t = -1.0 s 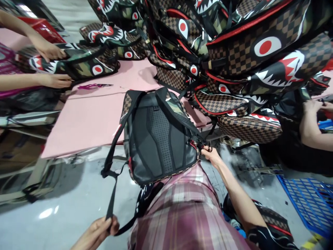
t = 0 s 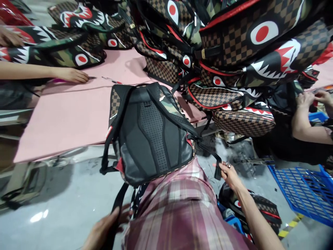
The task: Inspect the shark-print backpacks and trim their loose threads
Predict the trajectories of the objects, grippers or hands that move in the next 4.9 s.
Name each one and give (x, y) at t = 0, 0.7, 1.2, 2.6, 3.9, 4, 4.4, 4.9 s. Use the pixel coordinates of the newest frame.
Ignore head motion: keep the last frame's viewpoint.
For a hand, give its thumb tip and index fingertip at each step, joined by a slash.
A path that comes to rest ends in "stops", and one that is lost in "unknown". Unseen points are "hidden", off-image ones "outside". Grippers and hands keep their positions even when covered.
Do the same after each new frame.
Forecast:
small thread snips: (227, 165) (217, 153) (214, 155) (220, 141) (205, 135) (206, 135) (208, 139) (205, 139)
left hand: (128, 197)/(135, 194) (176, 158)/(177, 149) (183, 174)/(172, 186) (197, 131)/(196, 144) (194, 134)/(190, 146) stops
right hand: (218, 164)/(218, 168) (206, 157)/(206, 158) (208, 155)/(211, 158) (217, 132)/(213, 138) (198, 144)/(197, 138) (198, 144)/(197, 138) (204, 142)/(204, 136) (206, 141)/(206, 139)

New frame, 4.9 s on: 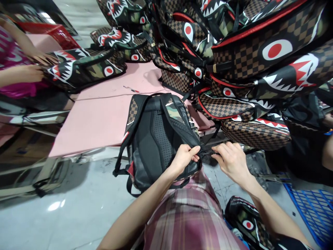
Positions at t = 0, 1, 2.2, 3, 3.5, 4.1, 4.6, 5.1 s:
small thread snips: (212, 152) (209, 151) (205, 152) (200, 159) (203, 157) (201, 157) (207, 151) (212, 146)
left hand: (201, 147)/(199, 156) (200, 148)/(199, 157) (198, 160)/(197, 161) (187, 161)/(187, 167) (187, 161)/(188, 166) (189, 159)/(191, 163) (191, 162)/(193, 163) (187, 156)/(189, 166)
right hand: (214, 154)/(213, 151) (211, 155)/(210, 152) (198, 158)/(200, 160) (196, 163)/(196, 157) (200, 162)/(200, 156) (200, 158)/(203, 158) (200, 158)/(201, 157) (205, 152)/(204, 149)

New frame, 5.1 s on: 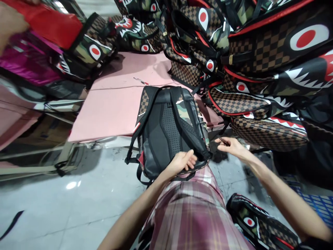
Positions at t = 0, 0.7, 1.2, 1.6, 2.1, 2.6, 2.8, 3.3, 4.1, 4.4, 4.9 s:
small thread snips: (223, 142) (220, 148) (222, 150) (210, 156) (205, 153) (211, 151) (208, 136) (201, 139) (201, 141) stops
left hand: (197, 150)/(198, 160) (204, 143)/(202, 149) (204, 143)/(202, 146) (195, 140)/(191, 146) (194, 143)/(187, 137) (191, 143)/(184, 134) (190, 143)/(184, 133) (189, 145)/(186, 134) (189, 147)/(189, 136) stops
right hand: (216, 148)/(214, 144) (209, 155)/(208, 146) (209, 156)/(207, 147) (203, 154)/(202, 151) (204, 151)/(197, 150) (206, 146)/(202, 143) (204, 141)/(205, 131) (204, 138)/(203, 137) (202, 143)/(201, 141) stops

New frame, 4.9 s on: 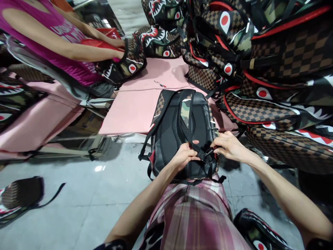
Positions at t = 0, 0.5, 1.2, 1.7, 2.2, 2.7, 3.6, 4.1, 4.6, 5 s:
small thread snips: (211, 151) (211, 150) (211, 150) (213, 148) (212, 150) (209, 144) (209, 151) (208, 153) (214, 145) (230, 158)
right hand: (213, 151)/(212, 149) (213, 151)/(213, 149) (212, 152)/(212, 149) (215, 150)/(214, 147) (213, 153)/(211, 150) (214, 147)/(210, 143) (213, 153)/(208, 149) (214, 150)/(210, 148) (208, 144)/(209, 145) (219, 154)/(217, 151)

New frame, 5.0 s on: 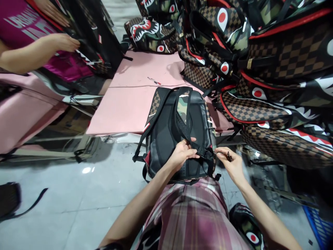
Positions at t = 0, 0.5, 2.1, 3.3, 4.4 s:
small thread snips: (228, 157) (225, 156) (230, 159) hidden (188, 124)
left hand: (199, 151)/(195, 140) (205, 148)/(200, 141) (215, 135)/(209, 134) unknown

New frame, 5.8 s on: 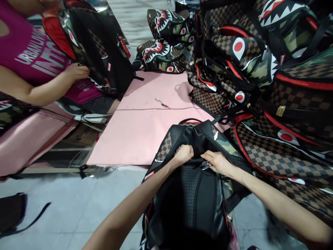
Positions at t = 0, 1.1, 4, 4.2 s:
shark-print backpack with black padded back: (189, 186) (188, 186) (176, 217) (179, 215)
small thread snips: (206, 165) (198, 148) (196, 211) (197, 212)
left hand: (192, 153)/(193, 154) (190, 153)/(191, 155) (164, 237)/(171, 219) (169, 226)/(182, 212)
right hand: (205, 162)/(201, 159) (197, 150)/(198, 150) (186, 220)/(188, 203) (189, 220)/(190, 204)

